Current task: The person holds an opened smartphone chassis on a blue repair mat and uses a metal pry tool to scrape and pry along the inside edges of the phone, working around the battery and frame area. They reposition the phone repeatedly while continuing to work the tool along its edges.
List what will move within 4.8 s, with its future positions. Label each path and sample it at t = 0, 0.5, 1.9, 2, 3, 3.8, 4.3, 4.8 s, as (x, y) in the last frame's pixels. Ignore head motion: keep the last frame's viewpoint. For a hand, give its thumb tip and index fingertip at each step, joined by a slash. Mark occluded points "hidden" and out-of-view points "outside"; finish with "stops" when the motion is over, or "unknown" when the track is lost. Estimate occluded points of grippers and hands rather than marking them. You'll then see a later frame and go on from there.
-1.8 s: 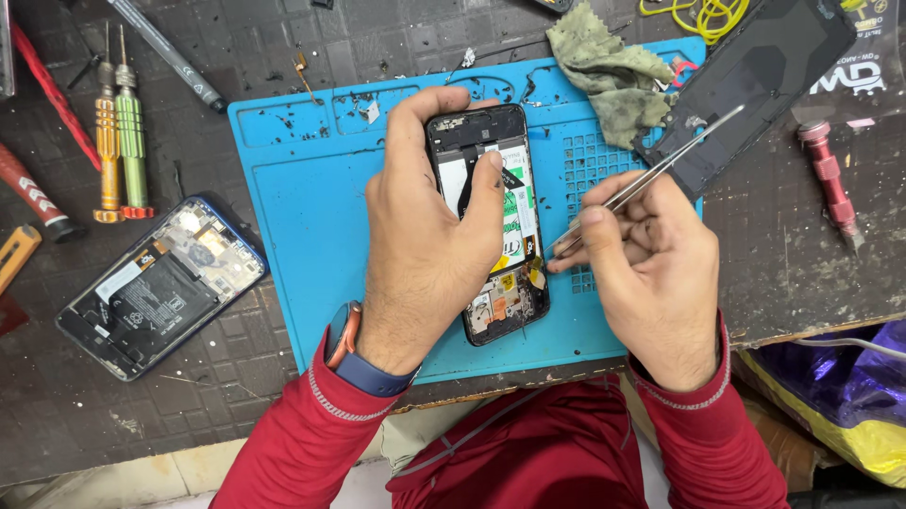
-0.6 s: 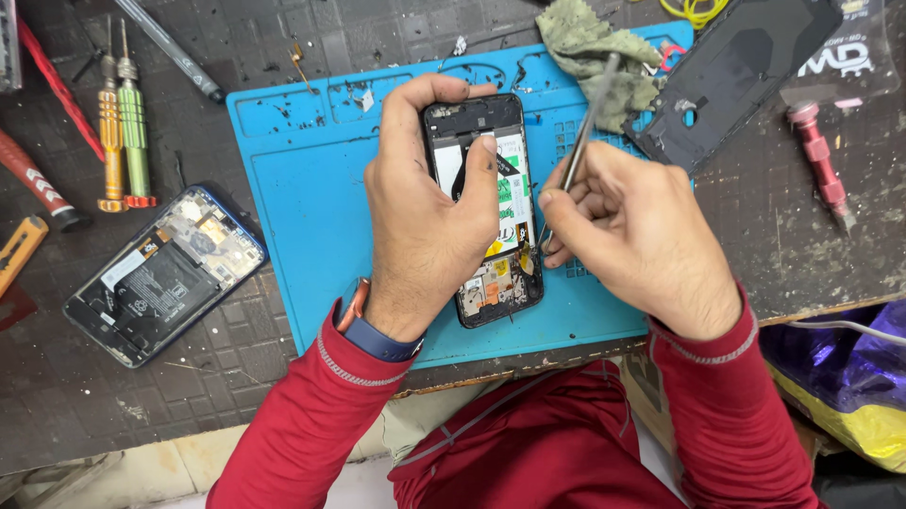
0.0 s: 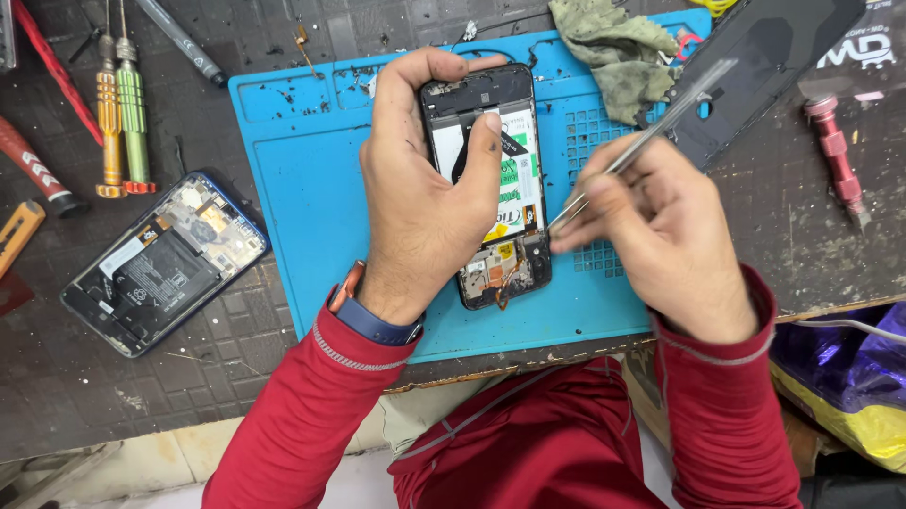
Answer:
opened black smartphone with white and green battery: (487, 187) (481, 174) (482, 178) (484, 177) (474, 167) (473, 173) stops
long metal tweezers: (637, 146) (608, 193) (600, 195) (596, 190) (611, 144) (740, 214) (670, 194) (658, 166)
left hand: (493, 120)/(462, 81) (489, 116)/(448, 83) (462, 178)/(482, 74) (465, 181)/(484, 77) (442, 157)/(455, 57) (509, 126)/(447, 82) (508, 119)/(452, 67) (509, 117)/(449, 67)
right hand: (591, 171)/(583, 170) (571, 241)/(575, 215) (562, 215)/(576, 205) (561, 212)/(579, 206) (587, 191)/(588, 200) (660, 226)/(658, 208) (611, 219)/(630, 187) (600, 203)/(613, 176)

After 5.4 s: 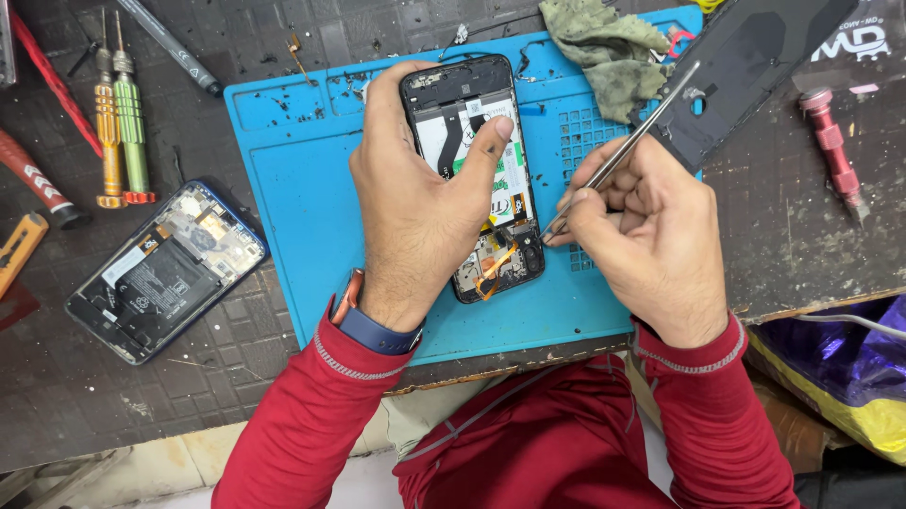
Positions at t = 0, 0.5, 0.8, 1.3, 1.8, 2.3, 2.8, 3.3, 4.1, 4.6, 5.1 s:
opened black smartphone with white and green battery: (474, 180) (476, 177) (476, 176) (476, 176) (477, 177) (500, 211) (503, 219) (504, 218) (505, 218) (500, 253) (556, 102)
long metal tweezers: (620, 151) (590, 214) (679, 234) (638, 192) (633, 206) (702, 186) (690, 148) (664, 160) (628, 189) (636, 107) (746, 146)
left hand: (501, 120)/(439, 71) (505, 120)/(439, 67) (507, 118)/(441, 68) (506, 120)/(444, 70) (509, 123)/(447, 68) (539, 188)/(508, 107) (549, 204)/(532, 119) (547, 205)/(523, 116) (546, 203)/(519, 120) (553, 249)/(516, 140) (415, 261)/(551, 89)
right hand: (580, 192)/(580, 173) (572, 230)/(583, 221) (611, 252)/(625, 235) (585, 234)/(591, 219) (591, 239)/(586, 226) (637, 203)/(644, 187) (623, 168)/(627, 158) (599, 187)/(601, 177) (573, 220)/(576, 208) (566, 184)/(612, 169) (699, 148)/(714, 162)

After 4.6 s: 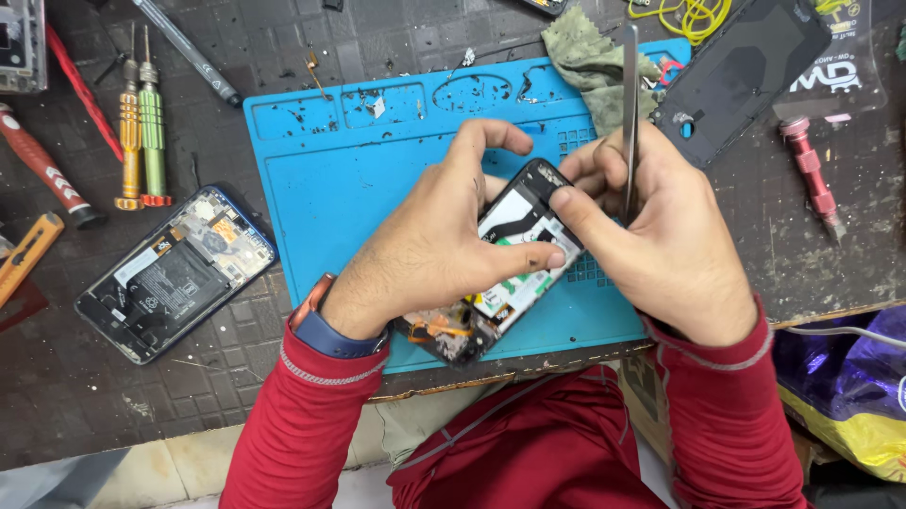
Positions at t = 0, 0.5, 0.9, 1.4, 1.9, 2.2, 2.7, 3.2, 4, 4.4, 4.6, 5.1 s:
opened black smartphone with white and green battery: (498, 263) (554, 120) (473, 138) (480, 141) (472, 136) (472, 134) (482, 146) (490, 200) stops
long metal tweezers: (630, 127) (733, 166) (694, 197) (696, 187) (675, 188) (651, 208) (665, 213) (664, 182) (639, 157) (633, 172) (622, 183) (629, 183)
left hand: (550, 260)/(515, 155) (423, 260)/(551, 107) (508, 155)/(517, 152) (534, 171)/(510, 146) (524, 170)/(497, 152) (523, 168)/(500, 150) (523, 173)/(513, 155) (504, 208)/(482, 122) (509, 207)/(493, 138) stops
right hand: (563, 198)/(607, 185) (688, 168)/(703, 180) (656, 213)/(644, 224) (632, 196)/(641, 183) (614, 197)/(619, 188) (591, 217)/(597, 211) (607, 225)/(618, 215) (605, 203)/(607, 190) (579, 183)/(585, 177) (570, 200)/(577, 196) (562, 212)/(566, 208) (568, 208)/(571, 207)

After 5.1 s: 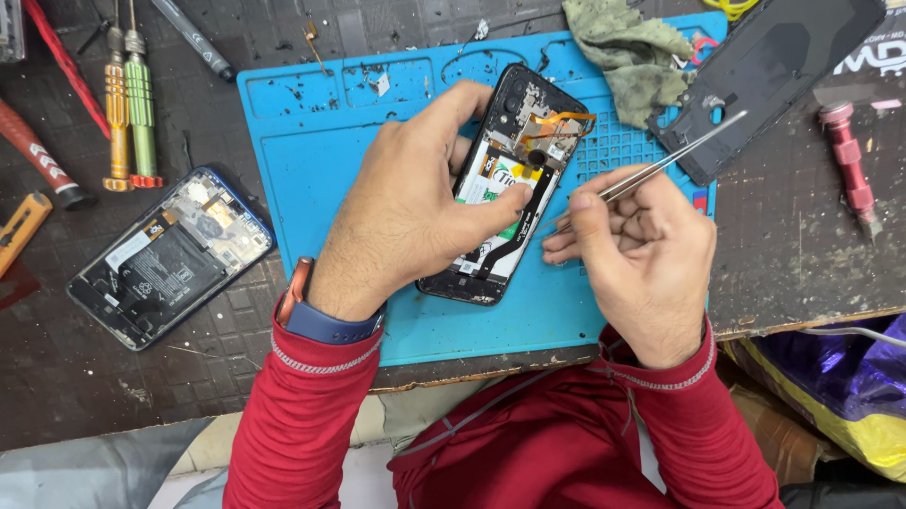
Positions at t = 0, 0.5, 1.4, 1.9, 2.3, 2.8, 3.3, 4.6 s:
opened black smartphone with white and green battery: (505, 185) (506, 183) (505, 175) (505, 171) (504, 171) (505, 170) (505, 169) (486, 159)
long metal tweezers: (647, 170) (653, 174) (608, 215) (632, 212) (625, 204) (630, 207) (617, 202) (550, 264)
left hand: (522, 189)/(507, 119) (523, 186)/(504, 119) (521, 179)/(497, 109) (523, 172)/(493, 102) (523, 171)/(493, 104) (523, 168)/(496, 103) (524, 166)/(494, 101) (504, 143)/(457, 95)
right hand: (580, 195)/(583, 194) (583, 196)/(587, 195) (552, 247)/(550, 243) (577, 225)/(574, 225) (568, 224)/(568, 226) (576, 221)/(573, 224) (563, 229)/(563, 229) (547, 258)/(545, 228)

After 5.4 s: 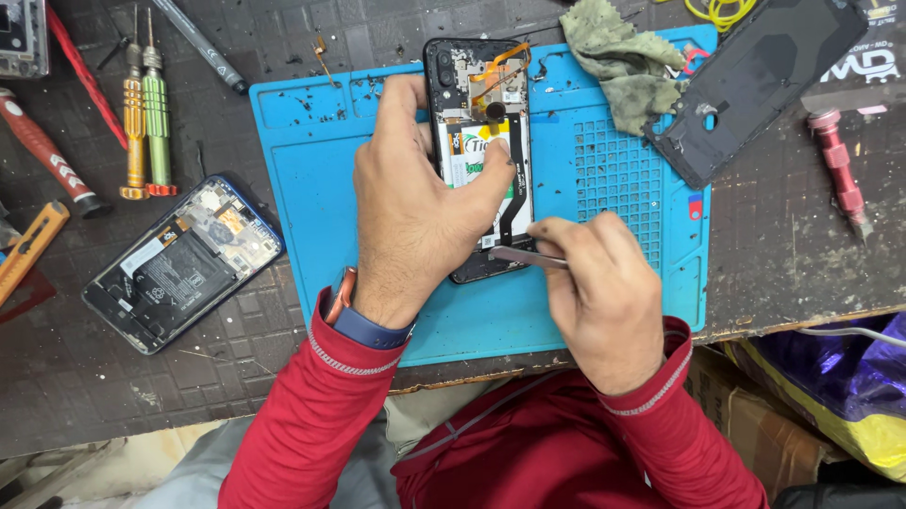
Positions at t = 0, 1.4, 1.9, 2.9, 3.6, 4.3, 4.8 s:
long metal tweezers: (548, 262) (567, 254) (544, 261) (559, 239) (602, 226) (560, 199) (571, 208)
right hand: (557, 261)/(542, 226) (566, 245)/(554, 229) (564, 262)/(542, 219) (573, 235)/(558, 217) (586, 211)/(590, 200) (547, 218)/(569, 221) (569, 231)/(584, 223)

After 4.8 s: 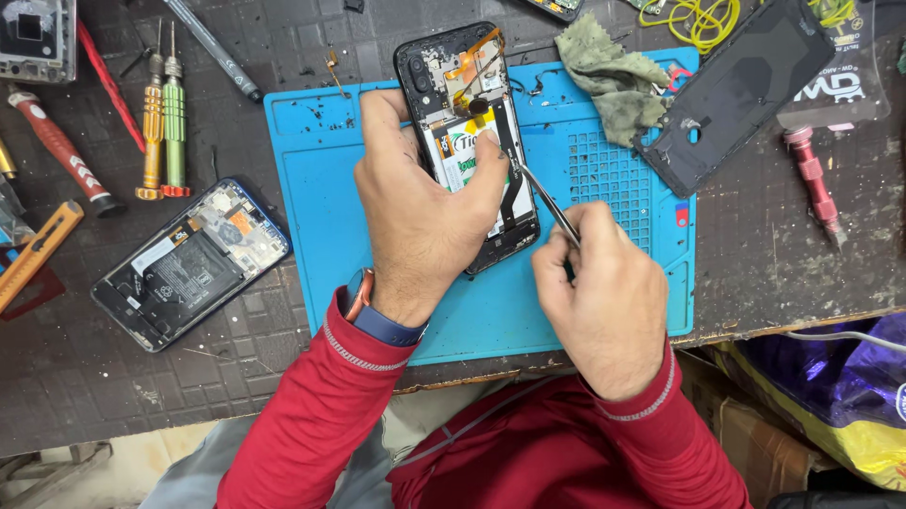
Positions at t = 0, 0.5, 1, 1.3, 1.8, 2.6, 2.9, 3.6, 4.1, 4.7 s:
long metal tweezers: (558, 213) (554, 234) (545, 235) (543, 235) (551, 232) (552, 235) (550, 238) (575, 224) (661, 218) (652, 178)
right hand: (556, 235)/(571, 228) (553, 236)/(553, 217) (549, 242)/(545, 218) (552, 242)/(542, 221) (553, 234)/(550, 217) (558, 239)/(550, 217) (559, 240)/(553, 216) (565, 224)/(565, 215) (636, 235)/(625, 215) (598, 202)/(600, 188)

